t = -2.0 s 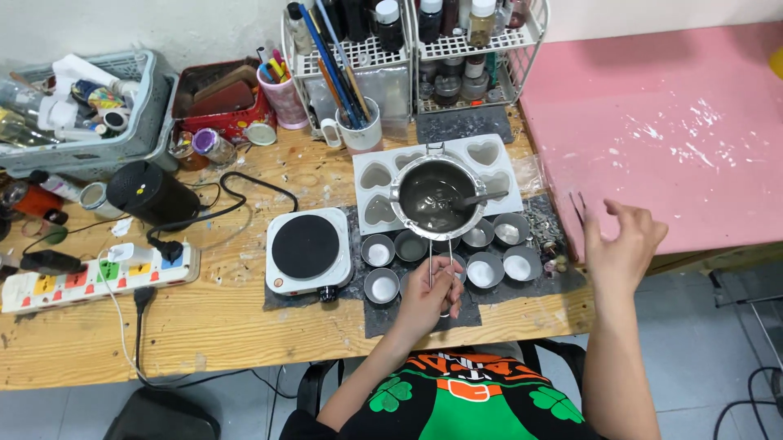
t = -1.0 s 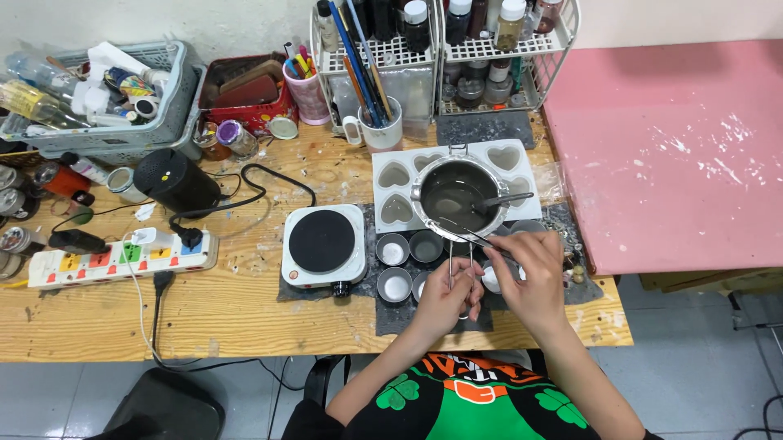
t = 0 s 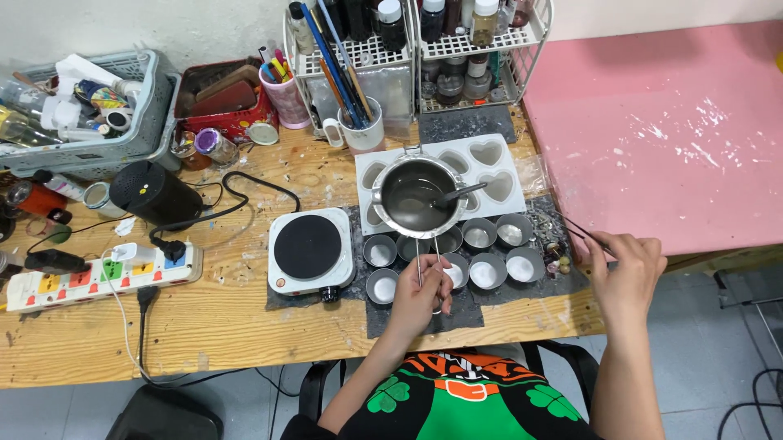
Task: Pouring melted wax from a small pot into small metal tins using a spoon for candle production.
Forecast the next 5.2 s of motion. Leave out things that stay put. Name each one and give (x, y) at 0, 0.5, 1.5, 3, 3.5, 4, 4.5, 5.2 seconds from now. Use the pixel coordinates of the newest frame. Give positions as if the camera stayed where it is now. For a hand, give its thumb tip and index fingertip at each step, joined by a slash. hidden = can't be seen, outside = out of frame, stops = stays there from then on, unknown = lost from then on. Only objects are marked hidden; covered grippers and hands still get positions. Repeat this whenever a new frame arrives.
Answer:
small steel melting pot: (418, 196) (398, 200) (384, 220) (357, 221) (355, 220) (351, 228) (337, 235) (320, 231)
metal spoon: (458, 194) (438, 196) (422, 213) (443, 217) (437, 225) (397, 209) (365, 229) (402, 216)
metal tweezers: (587, 236) (593, 219) (576, 221) stops
left hand: (439, 266)/(447, 267) (421, 269)/(430, 272) (403, 296)/(413, 299) (385, 291)/(391, 293) (383, 289)/(389, 291) (377, 301)/(383, 300) (367, 308)/(372, 308) (355, 300)/(362, 301)
right hand: (589, 242)/(595, 240) (597, 231)/(605, 233) (441, 215)/(441, 194) (484, 183)/(475, 187) (463, 216)/(456, 214) (434, 195)/(427, 195) (391, 194)/(384, 199) (434, 172)/(428, 177)

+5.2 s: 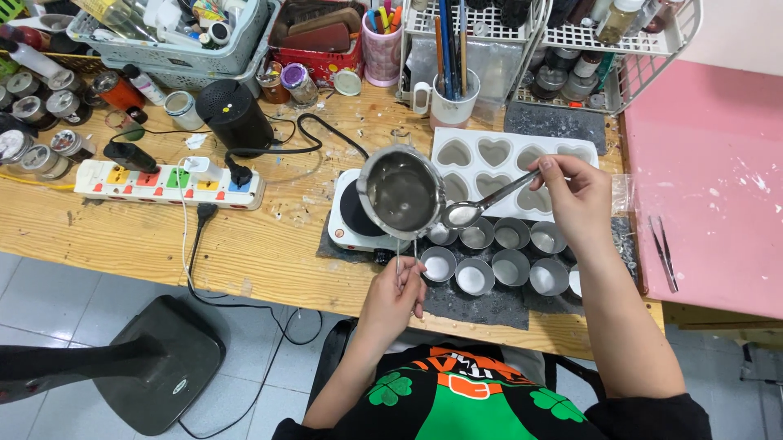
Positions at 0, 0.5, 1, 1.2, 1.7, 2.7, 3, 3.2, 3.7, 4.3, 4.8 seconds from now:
small steel melting pot: (401, 192) (389, 191) (389, 202) (400, 212) (408, 221) (388, 226) (376, 229) (372, 230) (396, 235) (397, 235) (375, 230)
metal spoon: (492, 199) (481, 206) (494, 196) (477, 192) (443, 220) (485, 238) (470, 243) (466, 248) (443, 232) (454, 231) (482, 238)
left hand: (420, 270)/(424, 273) (411, 269)/(415, 270) (409, 281)/(415, 282) (413, 292)/(419, 293) (419, 304)/(423, 304) (402, 307)/(407, 308) (393, 311)/(399, 312) (389, 312)/(396, 314) (407, 319)/(412, 320) (408, 320)/(414, 319) (388, 315)/(396, 314)
right hand: (543, 163)/(532, 167) (505, 191)/(497, 194) (536, 195)/(527, 198) (528, 180)/(521, 181) (473, 190)/(465, 193) (526, 203)/(517, 206) (498, 230)/(491, 230) (488, 247)/(484, 245) (477, 222)/(472, 220) (498, 195)/(489, 198) (528, 205)/(518, 208)

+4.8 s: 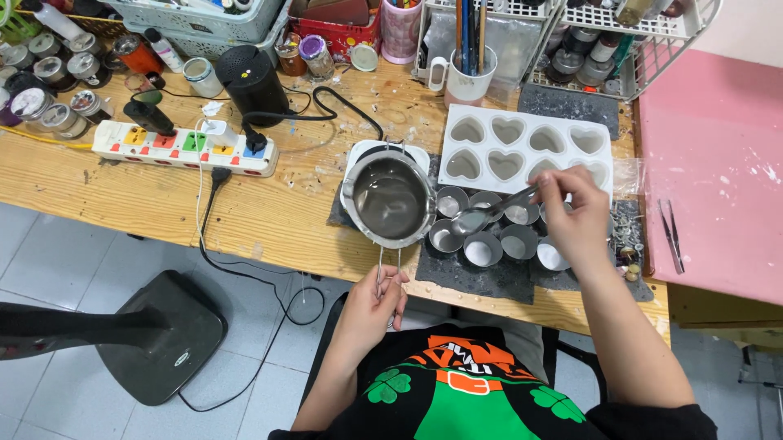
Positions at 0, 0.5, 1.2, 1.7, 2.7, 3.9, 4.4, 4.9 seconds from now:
small steel melting pot: (390, 198) (392, 199) (457, 214) (461, 219) (462, 221) (491, 212) (507, 214) (509, 212)
metal spoon: (495, 209) (480, 218) (544, 199) (538, 217) (544, 223) (563, 219) (580, 221) (586, 219)
left hand: (399, 281)/(406, 282) (401, 281)/(407, 283) (447, 293)/(446, 297) (449, 295)/(444, 297) (445, 296)/(439, 293) (468, 287)/(462, 289) (478, 285)/(471, 282) (478, 281)/(471, 279)
right hand: (544, 177)/(533, 180) (512, 221)/(505, 216) (623, 196)/(605, 199) (590, 219)/(582, 217) (595, 225)/(587, 221) (626, 222)/(613, 219) (641, 228)/(628, 224) (645, 227)/(632, 224)

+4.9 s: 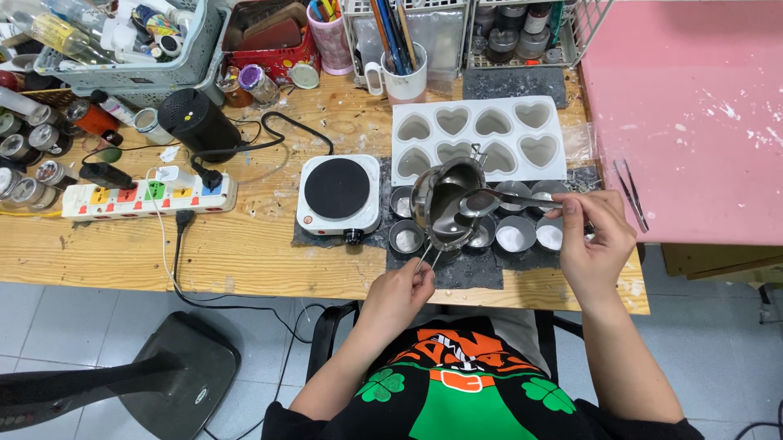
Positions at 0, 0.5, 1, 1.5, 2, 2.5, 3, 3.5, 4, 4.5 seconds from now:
small steel melting pot: (449, 203) (449, 201) (467, 201) (497, 207) (496, 207) (495, 204) (509, 197) (538, 193) (543, 194) (544, 195)
metal spoon: (509, 199) (510, 199) (522, 197) (552, 205) (551, 205) (554, 204) (565, 201) (587, 204) stops
left hand: (431, 277)/(426, 275) (432, 275)/(427, 272) (445, 277)/(440, 276) (466, 278)/(458, 276) (464, 275)/(456, 273) (464, 273)/(458, 271) (479, 271)/(472, 266) (501, 266)/(494, 260) stops
right hand: (563, 196)/(553, 195) (565, 194)/(554, 193) (583, 200)/(573, 195) (616, 214)/(607, 209) (615, 215)/(605, 210) (617, 213)/(608, 207) (632, 216)/(624, 209) (658, 222)/(647, 216) (663, 224)/(652, 217) (663, 224)/(657, 216)

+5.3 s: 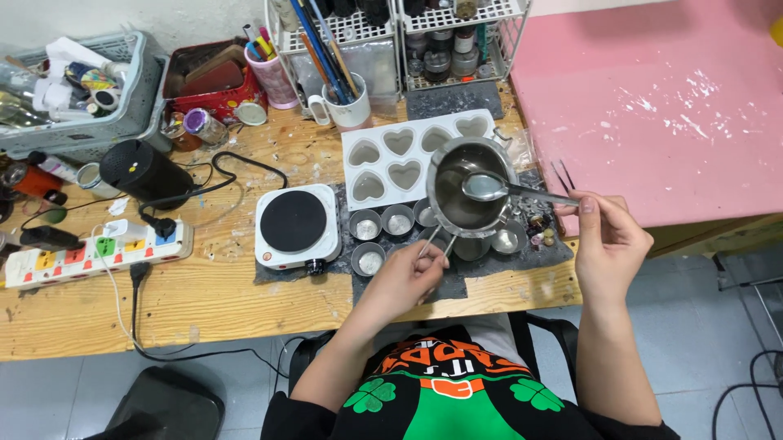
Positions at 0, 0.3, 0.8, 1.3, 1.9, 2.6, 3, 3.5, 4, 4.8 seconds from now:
small steel melting pot: (470, 187) (404, 173) (332, 189) (318, 201) (318, 203) (318, 201) (325, 197) (366, 194) (369, 194) (389, 188)
metal spoon: (515, 191) (464, 178) (393, 185) (365, 197) (364, 197) (363, 197) (372, 194) (403, 192) (407, 191) (424, 188)
left hand: (441, 265)/(441, 268) (391, 259)/(392, 263) (335, 270)/(336, 272) (323, 277)/(318, 276) (323, 277)/(317, 276) (323, 275)/(318, 276) (327, 274)/(325, 274) (359, 267)/(354, 267) (360, 267)/(355, 266) (379, 260)/(373, 258)
right hand: (585, 198)/(575, 195) (530, 182)/(519, 174) (445, 185)/(436, 175) (408, 196)/(400, 188) (406, 197)/(398, 189) (405, 196)/(396, 188) (416, 195)/(407, 187) (448, 193)/(439, 185) (454, 193)/(445, 185) (472, 192)/(465, 183)

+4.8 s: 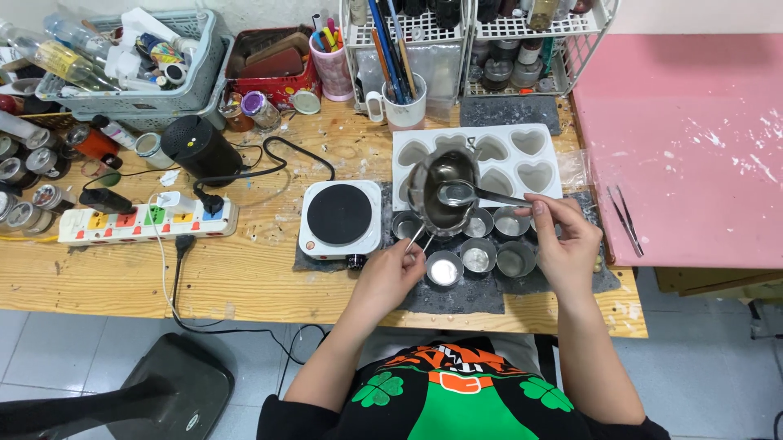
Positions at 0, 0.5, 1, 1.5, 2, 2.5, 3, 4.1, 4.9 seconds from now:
small steel melting pot: (443, 189) (462, 190) (461, 188) (482, 181) (503, 185) (500, 179) (522, 186) (509, 223) (515, 212)
metal spoon: (483, 194) (503, 196) (503, 195) (519, 193) (537, 196) (538, 192) (551, 194) (552, 216) (557, 212)
left hand: (423, 261)/(417, 257) (437, 259)/(428, 254) (435, 259)/(429, 254) (453, 252)/(446, 249) (468, 251)/(460, 246) (466, 248)/(460, 242) (480, 252)/(473, 249) (465, 282)/(456, 275) (470, 274)/(464, 271)
right hand: (534, 205)/(527, 195) (554, 208)/(547, 199) (552, 205)/(546, 195) (571, 204)/(563, 192) (589, 211)/(581, 201) (591, 203)/(583, 193) (608, 209)/(599, 198) (609, 233)/(598, 223) (613, 228)/(603, 219)

